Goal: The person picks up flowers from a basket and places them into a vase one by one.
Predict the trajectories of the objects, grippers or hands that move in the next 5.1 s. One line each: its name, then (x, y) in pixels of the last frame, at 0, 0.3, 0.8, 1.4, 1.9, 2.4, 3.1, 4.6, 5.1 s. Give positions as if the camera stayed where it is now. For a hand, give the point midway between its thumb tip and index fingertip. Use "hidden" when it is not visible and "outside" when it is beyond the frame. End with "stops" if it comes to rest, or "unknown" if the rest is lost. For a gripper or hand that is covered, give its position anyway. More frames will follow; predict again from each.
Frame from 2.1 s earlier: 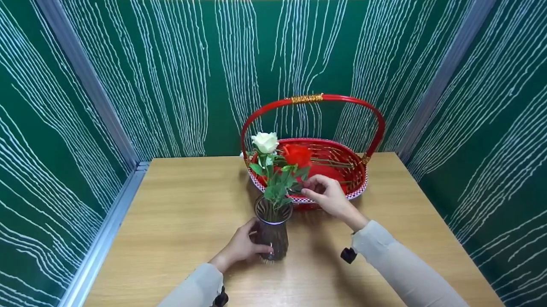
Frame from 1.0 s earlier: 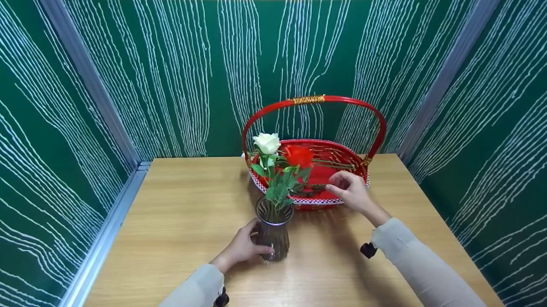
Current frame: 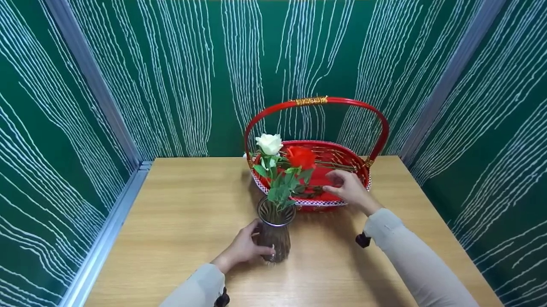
pink carnation: (312, 192) (312, 192) (312, 192) (312, 192) (312, 192) (312, 192) (313, 194) (311, 175) (312, 177)
right hand: (335, 181) (332, 179) (330, 184) (332, 188) (331, 191) (333, 193) (337, 195) (332, 177) (337, 180)

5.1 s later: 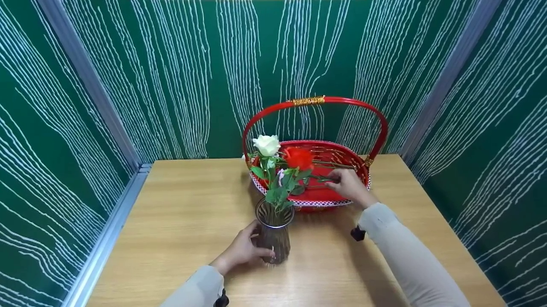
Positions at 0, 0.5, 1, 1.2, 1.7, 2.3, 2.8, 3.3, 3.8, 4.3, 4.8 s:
pink carnation: (311, 177) (312, 179) (313, 175) (314, 172) (315, 166) (316, 164) (316, 158) (321, 151) (327, 148) (333, 150) (341, 152)
right hand: (337, 180) (342, 182) (345, 179) (345, 178) (343, 176) (340, 176) (338, 173) (335, 173) (335, 172) (336, 172) (338, 168)

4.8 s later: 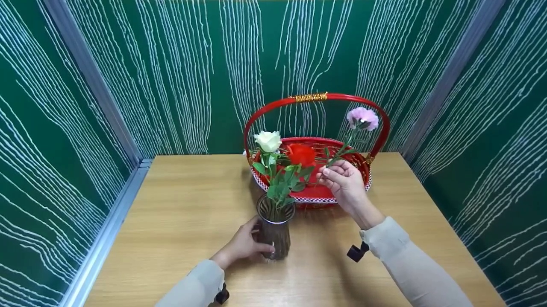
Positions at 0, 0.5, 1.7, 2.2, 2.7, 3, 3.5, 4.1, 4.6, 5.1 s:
pink carnation: (343, 149) (343, 150) (299, 160) (284, 167) (274, 172) (275, 176) (270, 183) stops
right hand: (339, 165) (332, 164) (303, 190) (295, 198) (291, 204) (292, 204) (303, 203) (317, 198) (329, 197) (332, 199)

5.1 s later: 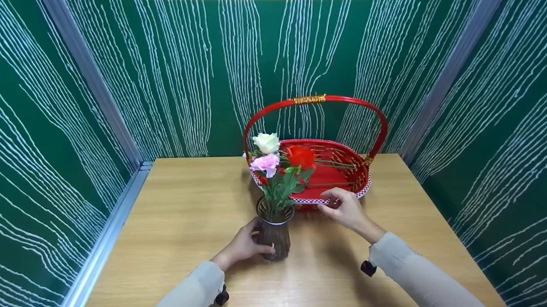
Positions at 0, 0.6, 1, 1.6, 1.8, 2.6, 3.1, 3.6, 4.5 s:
right hand: (331, 201) (336, 189) (337, 184) (336, 179) (337, 178) (335, 176) (332, 182) (329, 187) (333, 191)

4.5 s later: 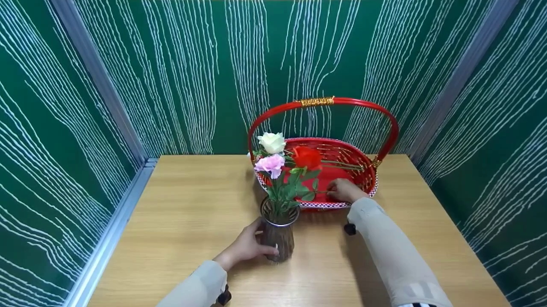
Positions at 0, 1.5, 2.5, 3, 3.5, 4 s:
red rose with leafy stem: (312, 189) (312, 173) (323, 164) (324, 158) (326, 146) (332, 138)
right hand: (338, 191) (341, 176) (354, 174) (356, 174) (355, 171) (351, 168)

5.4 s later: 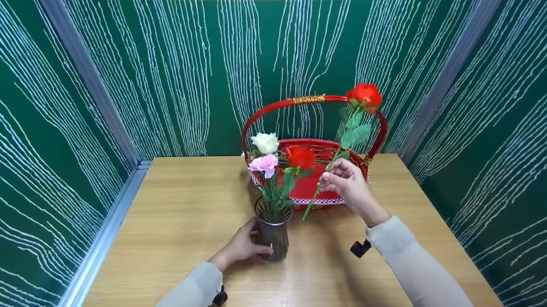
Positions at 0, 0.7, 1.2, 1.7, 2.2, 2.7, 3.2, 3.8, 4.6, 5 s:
red rose with leafy stem: (344, 142) (331, 144) (307, 154) (290, 164) (275, 173) (280, 175) (277, 187) (269, 195) stops
right hand: (338, 170) (319, 174) (300, 190) (293, 199) (290, 209) (292, 208) (298, 207) (316, 202) (333, 189) (340, 178)

